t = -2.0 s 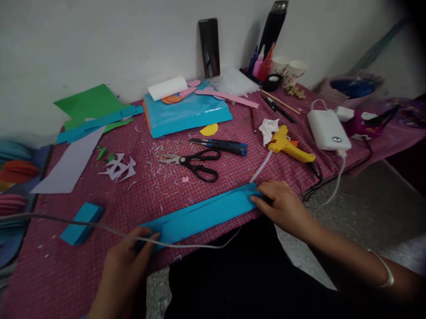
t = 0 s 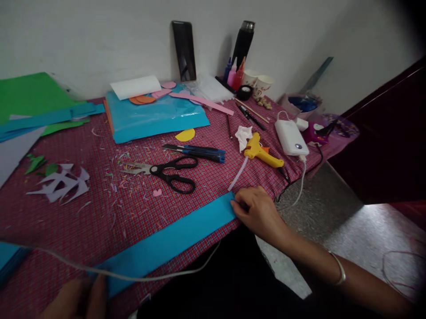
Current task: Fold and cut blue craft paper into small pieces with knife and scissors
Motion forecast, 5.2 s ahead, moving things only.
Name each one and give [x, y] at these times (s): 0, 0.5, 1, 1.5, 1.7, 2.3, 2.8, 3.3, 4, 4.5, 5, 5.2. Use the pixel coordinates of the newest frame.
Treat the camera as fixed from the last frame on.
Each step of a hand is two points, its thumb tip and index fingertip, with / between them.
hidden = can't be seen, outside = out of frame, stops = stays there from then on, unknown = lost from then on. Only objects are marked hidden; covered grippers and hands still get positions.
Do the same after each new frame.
blue folded paper strip: [172, 242] [186, 233] [192, 232] [180, 235] [178, 231] [192, 228] [193, 224] [193, 231] [178, 240] [182, 238] [176, 231] [175, 231]
right hand: [235, 201]/[239, 209] [233, 202]/[234, 193] [233, 202]/[223, 198] [232, 203]/[221, 200] [232, 203]/[222, 201] [232, 203]/[221, 200] [231, 203]/[221, 199] [249, 199]/[238, 186] [234, 245]/[228, 243] [235, 227]/[226, 229] [229, 205]/[229, 207] [225, 202]/[225, 203]

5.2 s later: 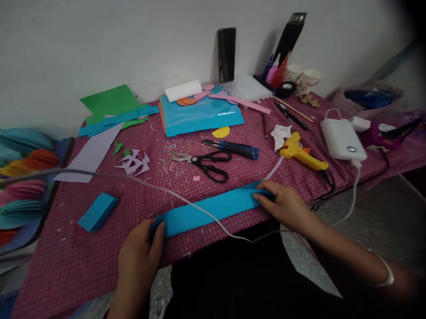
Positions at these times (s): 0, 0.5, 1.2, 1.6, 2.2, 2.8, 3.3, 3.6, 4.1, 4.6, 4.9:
blue folded paper strip: [210, 210] [210, 210] [208, 211] [208, 212] [210, 211] [215, 209] [204, 208] [203, 208] [211, 208] [212, 207] [205, 201]
left hand: [163, 224]/[160, 230] [162, 225]/[155, 241] [161, 229]/[152, 247] unknown
right hand: [256, 194]/[256, 196] [255, 196]/[255, 197] [257, 191]/[257, 193] [255, 191]/[256, 192] [260, 183]/[260, 176] [250, 191]/[249, 193] [246, 194]/[245, 195] [247, 193]/[247, 195] [261, 192]/[256, 195] [238, 220]/[243, 198] [218, 199]/[218, 196]

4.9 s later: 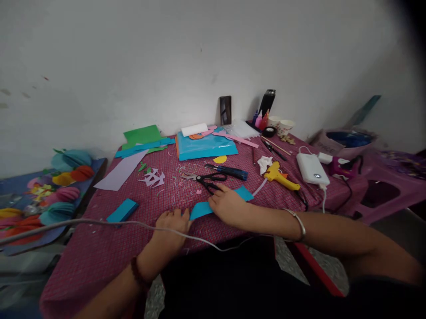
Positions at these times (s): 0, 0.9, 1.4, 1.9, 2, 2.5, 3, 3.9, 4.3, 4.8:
blue folded paper strip: [205, 208] [217, 142] [220, 146] [220, 157] [216, 173] [189, 192] [194, 176] [197, 175] [199, 178] [199, 178]
left hand: [188, 219]/[187, 213] [197, 174]/[194, 184] [198, 175]/[195, 183] [184, 161]/[192, 166] [189, 165]/[192, 168] [176, 160]/[184, 163] [181, 161]/[195, 168] [192, 168]/[196, 171] [195, 175]/[202, 165] [193, 176]/[203, 164]
right hand: [215, 206]/[215, 205] [213, 147]/[208, 144] [220, 142]/[216, 144] [208, 167]/[203, 166] [202, 179]/[195, 180] [195, 227]/[183, 234] [190, 176]/[189, 182] [190, 175]/[193, 183] [193, 178]/[196, 187] [194, 180]/[199, 189]

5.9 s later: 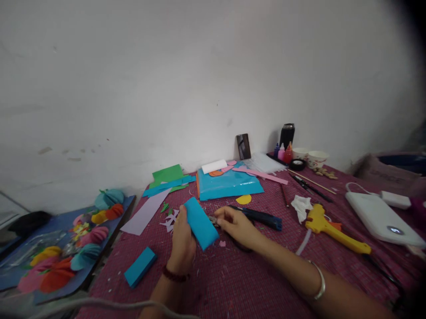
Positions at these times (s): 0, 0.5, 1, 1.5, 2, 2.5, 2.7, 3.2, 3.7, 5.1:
blue folded paper strip: [222, 232] [224, 231] [205, 200] [217, 207] [182, 193] [173, 190] [173, 189] [194, 194] [194, 195] [224, 208]
black-handled scissors: [230, 230] [230, 230] [230, 230] [230, 230] [225, 226] [232, 211] [223, 211] [226, 204] [226, 207] [227, 245]
right hand: [216, 223]/[214, 217] [219, 224]/[224, 228] [223, 208]/[223, 191] [231, 199]/[225, 198] [237, 237]/[228, 225] [231, 222]/[221, 203] [239, 223]/[218, 210] [243, 208]/[225, 211] [238, 205]/[226, 217] [222, 210]/[223, 218]

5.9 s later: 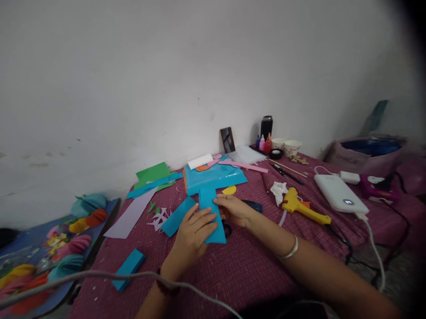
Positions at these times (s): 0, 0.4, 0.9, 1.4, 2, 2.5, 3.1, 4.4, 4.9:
blue folded paper strip: [212, 215] [204, 215] [209, 214] [205, 218] [203, 220] [205, 222] [206, 219] [204, 212] [198, 213]
left hand: [212, 235]/[217, 227] [203, 213]/[202, 226] [216, 233]/[221, 232] [203, 212]/[203, 217] [201, 212]/[200, 219] [201, 215]/[201, 222] [199, 216]/[199, 227] [197, 207]/[208, 228] [199, 208]/[200, 226]
right hand: [212, 201]/[216, 204] [209, 206]/[211, 214] [209, 204]/[216, 210] [208, 209]/[207, 217] [206, 214]/[208, 223] [207, 215]/[205, 224] [209, 207]/[219, 218] [208, 213]/[203, 215] [207, 215]/[199, 214]

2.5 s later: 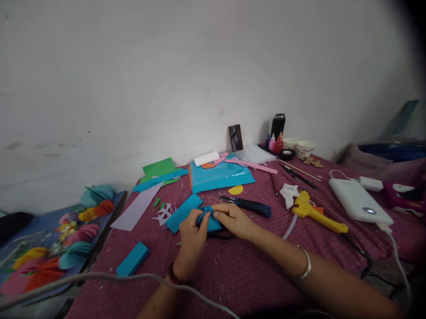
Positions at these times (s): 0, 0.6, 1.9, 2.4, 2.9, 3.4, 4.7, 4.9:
blue folded paper strip: [210, 221] [212, 218] [210, 210] [204, 211] [213, 213] [172, 200] [214, 213] [213, 213]
black-handled scissors: [220, 234] [220, 234] [220, 234] [220, 234] [220, 234] [207, 230] [226, 231] [226, 231]
left hand: [207, 213]/[206, 220] [205, 214]/[205, 225] [202, 205]/[213, 227] [205, 206]/[206, 224] [210, 217]/[206, 232] [170, 201]/[173, 200] [213, 214]/[214, 235] [215, 216]/[217, 230]
right hand: [213, 214]/[211, 223] [216, 206]/[226, 218] [214, 211]/[209, 213] [213, 214]/[205, 212] [217, 212]/[216, 206] [220, 232]/[213, 221] [213, 214]/[213, 211] [221, 219]/[215, 209]

